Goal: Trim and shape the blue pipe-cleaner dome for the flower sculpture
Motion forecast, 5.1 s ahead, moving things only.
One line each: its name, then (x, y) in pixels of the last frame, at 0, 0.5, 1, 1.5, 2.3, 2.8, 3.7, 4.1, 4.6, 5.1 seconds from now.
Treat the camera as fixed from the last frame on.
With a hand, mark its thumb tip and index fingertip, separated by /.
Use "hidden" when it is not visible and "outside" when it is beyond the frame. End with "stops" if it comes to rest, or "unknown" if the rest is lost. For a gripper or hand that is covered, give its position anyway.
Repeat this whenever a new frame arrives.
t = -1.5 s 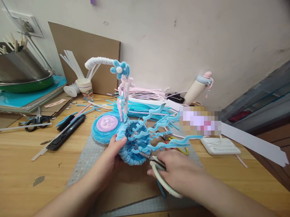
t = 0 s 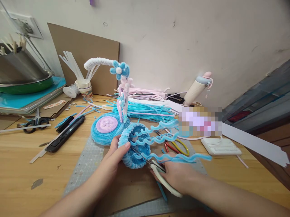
blue pipe-cleaner dome with wavy strands: (135, 146) (133, 144) (131, 142) (136, 144) (140, 149) (138, 148) (137, 146) (136, 145) (136, 148) (136, 145)
cream and green handled scissors: (156, 167) (154, 164) (168, 163) (163, 176) (165, 169) (170, 174) (164, 176) (157, 172) (157, 169) (155, 165)
left hand: (130, 140)/(128, 133) (130, 138)/(126, 132) (125, 136)/(125, 130) (128, 147)/(128, 132) (130, 142)/(134, 134) (129, 141)/(132, 133) (129, 141)/(130, 132) (128, 141)/(130, 133) (128, 141)/(132, 135) (129, 140)/(133, 134)
right hand: (154, 167)/(157, 170) (153, 165)/(157, 168) (163, 171)/(173, 170) (159, 178)/(164, 175) (163, 172)/(169, 173) (169, 181)/(174, 179) (159, 178)/(163, 177) (160, 173)/(161, 172) (161, 169)/(161, 169) (156, 168)/(158, 166)

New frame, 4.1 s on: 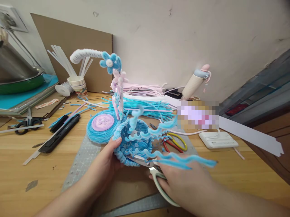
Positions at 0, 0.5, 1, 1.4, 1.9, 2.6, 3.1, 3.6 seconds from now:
cream and green handled scissors: (155, 169) (155, 165) (153, 162) (155, 159) (178, 158) (189, 147) (156, 142) (168, 128)
right hand: (158, 169)/(158, 168) (159, 166)/(159, 165) (154, 164)/(156, 163) (154, 162)/(160, 158) (165, 158)/(175, 168) (194, 141)/(177, 156) (154, 145)/(155, 143) (165, 132)/(169, 132)

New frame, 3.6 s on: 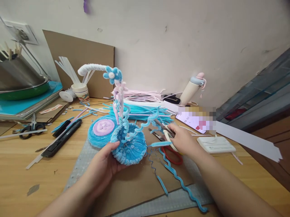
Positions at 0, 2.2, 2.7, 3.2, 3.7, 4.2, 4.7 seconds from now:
cream and green handled scissors: (166, 133) hidden (164, 171) (157, 175) (157, 172) (152, 173) (153, 169)
left hand: (122, 142)/(125, 134) (117, 145)/(121, 147) (118, 149)/(123, 146) (119, 149)/(121, 150) unknown

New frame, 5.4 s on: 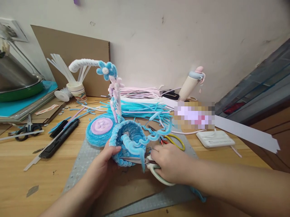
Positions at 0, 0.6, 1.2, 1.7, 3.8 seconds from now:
cream and green handled scissors: (152, 164) (152, 155) (154, 153) (157, 165) (163, 169)
left hand: (122, 145)/(123, 132) (119, 143)/(123, 131) (119, 140)/(123, 130) (130, 153)/(128, 134) (137, 163)/(119, 130)
right hand: (154, 165)/(155, 161) (151, 159)/(158, 157) (153, 157)/(160, 155) (155, 172)/(164, 172) (161, 170)/(170, 176)

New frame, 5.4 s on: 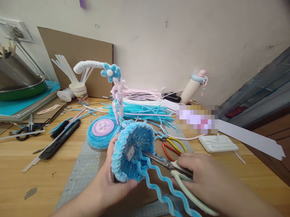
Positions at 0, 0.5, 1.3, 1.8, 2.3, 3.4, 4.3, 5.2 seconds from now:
cream and green handled scissors: (177, 170) (182, 156) (184, 138) (178, 139) (182, 137) (175, 158) (170, 160) (169, 161)
left hand: (138, 180)/(124, 135) (142, 176)/(122, 134) (141, 175)/(124, 135) (143, 179)/(128, 136) (146, 181)/(130, 137) (136, 177)/(121, 134) (139, 177)/(124, 136) (139, 176)/(125, 135)
right hand: (171, 176)/(185, 182) (173, 163)/(172, 167) (184, 143)/(172, 148) (183, 131)/(170, 147) (190, 130)/(177, 144) (173, 164)/(180, 165) (175, 164)/(177, 163) (174, 164)/(175, 163)

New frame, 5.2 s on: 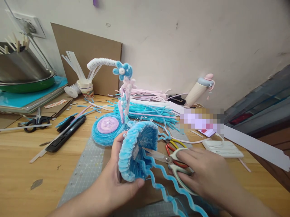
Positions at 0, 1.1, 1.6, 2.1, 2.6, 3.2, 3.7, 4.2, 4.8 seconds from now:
cream and green handled scissors: (173, 162) (165, 162) (165, 163) (165, 161) (164, 162) (164, 167) (164, 166) (167, 164) (171, 168)
left hand: (147, 174)/(131, 133) (144, 169)/(131, 132) (143, 169)/(132, 132) (141, 168)/(129, 132) (142, 167)/(129, 132) (142, 168)/(130, 132) (141, 168)/(131, 132) (137, 167)/(128, 128) (135, 156)/(135, 134)
right hand: (178, 166)/(180, 165) (162, 168)/(172, 164) (162, 164)/(171, 164) (164, 166)/(171, 163) (160, 166)/(168, 163) (160, 167)/(167, 163) (160, 169)/(164, 165) (162, 169)/(173, 163) (168, 178)/(181, 184)

